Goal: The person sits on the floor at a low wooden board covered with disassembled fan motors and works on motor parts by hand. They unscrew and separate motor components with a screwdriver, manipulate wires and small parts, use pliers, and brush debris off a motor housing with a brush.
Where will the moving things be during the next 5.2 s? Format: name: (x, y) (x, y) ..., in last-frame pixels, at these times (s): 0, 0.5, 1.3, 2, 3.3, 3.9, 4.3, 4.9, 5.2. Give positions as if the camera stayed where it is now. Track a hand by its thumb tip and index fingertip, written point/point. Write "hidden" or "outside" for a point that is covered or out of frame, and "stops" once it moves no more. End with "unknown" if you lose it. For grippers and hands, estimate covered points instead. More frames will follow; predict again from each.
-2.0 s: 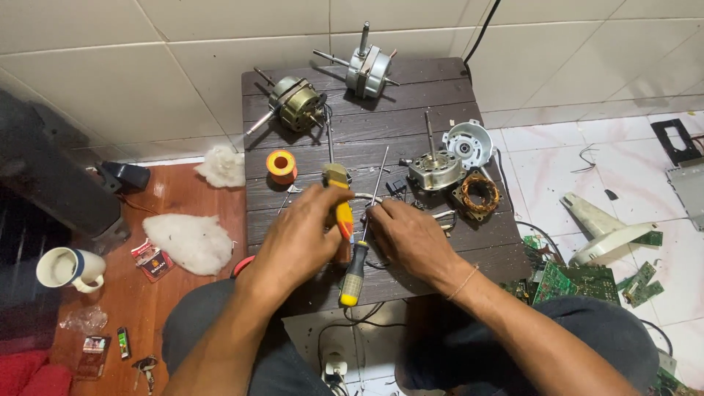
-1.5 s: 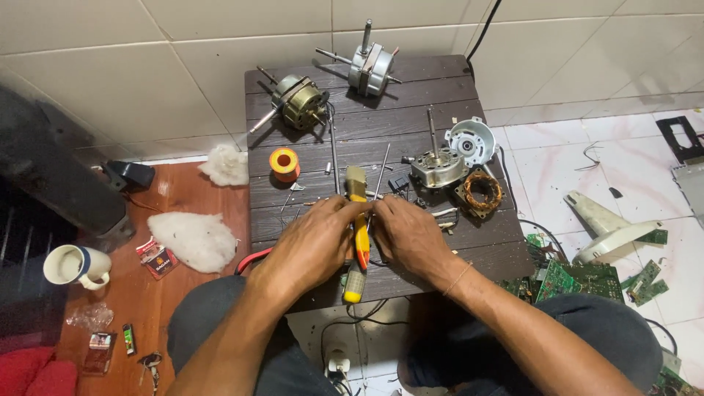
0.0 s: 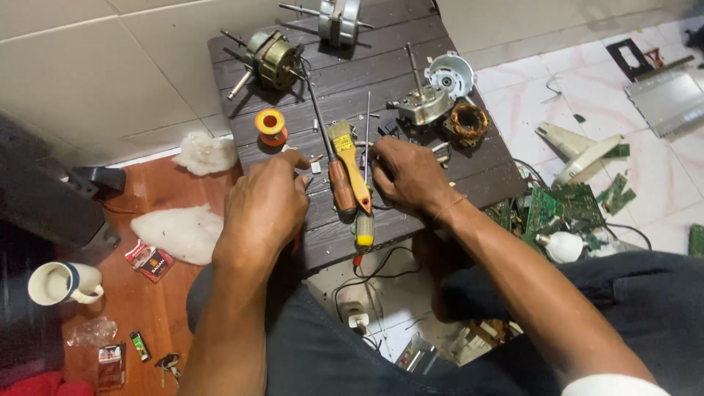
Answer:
left hand: (298, 182)/(307, 173) (324, 197)/(328, 187) (342, 213)/(338, 202) (349, 212)/(329, 207) (352, 214)/(333, 200) (350, 215)/(331, 199) (352, 218)/(332, 198) (360, 216)/(339, 196) (352, 200)/(335, 187)
right hand: (376, 168)/(377, 159) (378, 163)/(377, 156) (403, 115)/(393, 116) (448, 146)/(452, 145) (439, 171)/(435, 170) (424, 187)/(420, 184) (424, 179)/(421, 176) (413, 189)/(407, 184) (414, 190)/(413, 181)

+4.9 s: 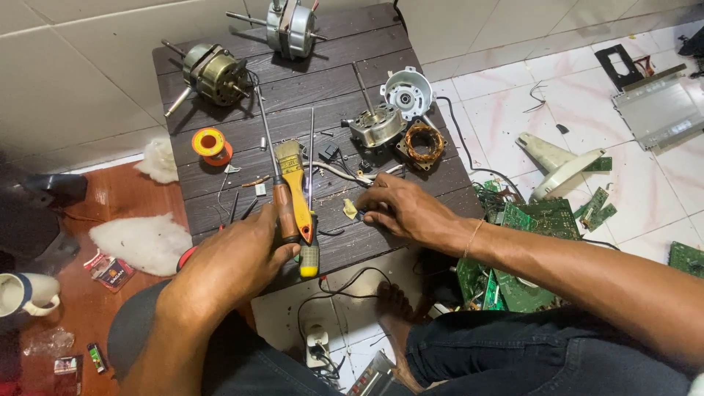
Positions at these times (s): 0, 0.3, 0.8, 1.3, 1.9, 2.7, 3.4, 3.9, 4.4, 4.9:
yellow-handled paintbrush: (296, 188) (296, 188) (296, 188) (296, 188) (296, 188) (296, 188) (296, 188) (309, 174) (313, 171) (307, 169)
screwdriver with black and yellow handle: (309, 246) (309, 246) (309, 246) (309, 246) (309, 246) (309, 246) (309, 246) (309, 246) (318, 127) (318, 128)
small pale yellow tape scrap: (349, 208) (349, 208) (351, 211) (351, 213) (351, 215) (344, 194) hidden hidden hidden hidden
left hand: (294, 250)/(277, 226) (287, 232)/(274, 215) (336, 210)/(342, 207) (340, 207)/(341, 206) (341, 216)/(336, 215) (334, 200)/(332, 203) (323, 192)/(326, 183) (342, 206)/(346, 208) (346, 206)/(348, 208) (349, 208)/(350, 208)
right hand: (367, 216)/(362, 209) (368, 216)/(368, 206) (365, 215)/(362, 208) (368, 214)/(368, 208) (364, 215)/(363, 208) (366, 202)/(365, 187) (370, 221)/(370, 215) (374, 209)/(373, 206) (378, 193)/(377, 192) (381, 191)/(377, 191)

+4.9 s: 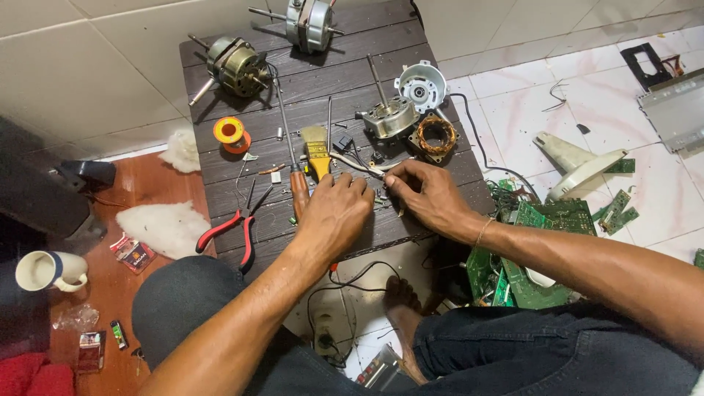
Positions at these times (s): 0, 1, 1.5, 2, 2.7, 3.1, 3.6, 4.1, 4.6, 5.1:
yellow-handled paintbrush: (318, 157) (308, 172) stops
screwdriver with black and yellow handle: (330, 119) (325, 140) stops
left hand: (359, 200)/(360, 200) (355, 197)/(353, 197) (357, 193)/(351, 196) (363, 191)/(351, 199) (368, 196)/(355, 207) (366, 193)/(358, 201) (369, 191)/(358, 200) (362, 191)/(362, 188) (361, 190)/(356, 192) (353, 193)/(345, 194)
right hand: (391, 183)/(387, 184) (377, 195)/(375, 195) (374, 196)/(372, 195) (377, 194)/(378, 196) (376, 191)/(381, 201) (379, 192)/(380, 201) (379, 197)/(378, 203) (376, 193)/(374, 197) (375, 196)/(376, 198) (388, 188)/(390, 192)

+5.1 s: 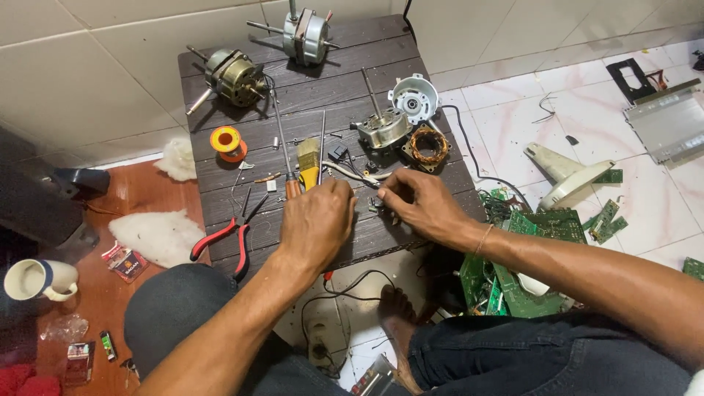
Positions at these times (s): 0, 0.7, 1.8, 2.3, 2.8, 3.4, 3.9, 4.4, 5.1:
left hand: (351, 199)/(342, 201) (289, 178)/(288, 172) (273, 184)/(271, 179) (268, 184)/(266, 173) (259, 183)/(267, 174) (268, 194)/(270, 192) (272, 226)/(275, 235) (280, 223)/(282, 230) (277, 225)/(274, 229)
right hand: (385, 195)/(386, 199) (388, 202)/(389, 203) (387, 213)/(386, 207) stops

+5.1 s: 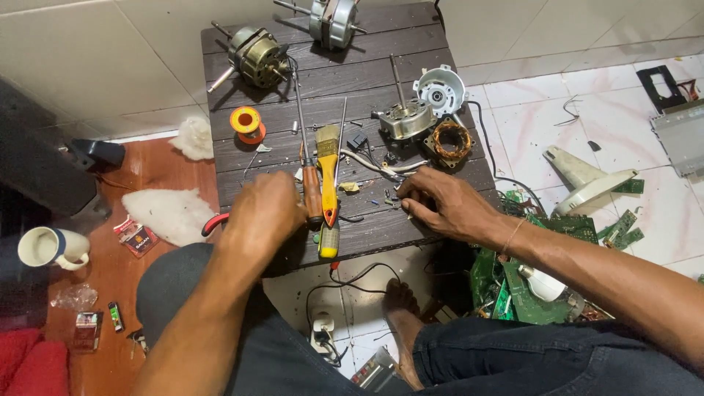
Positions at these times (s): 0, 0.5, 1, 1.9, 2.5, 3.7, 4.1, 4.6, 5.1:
left hand: (291, 208)/(288, 212) (358, 198)/(365, 191) (303, 218)/(294, 222) (326, 239)/(310, 225) (314, 217)/(318, 213) (343, 206)/(348, 192) (344, 209)/(351, 204) (341, 203)/(346, 198) (340, 201)/(344, 194)

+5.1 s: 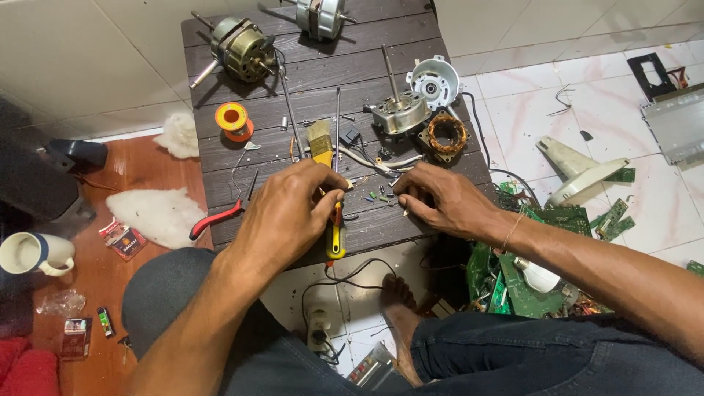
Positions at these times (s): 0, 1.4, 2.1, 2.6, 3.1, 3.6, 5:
left hand: (333, 196)/(338, 189) (331, 196)/(343, 186) (330, 195)/(344, 187) (334, 200)/(345, 195) (340, 200)/(350, 198) (339, 199)/(351, 197) (324, 189)/(339, 179)

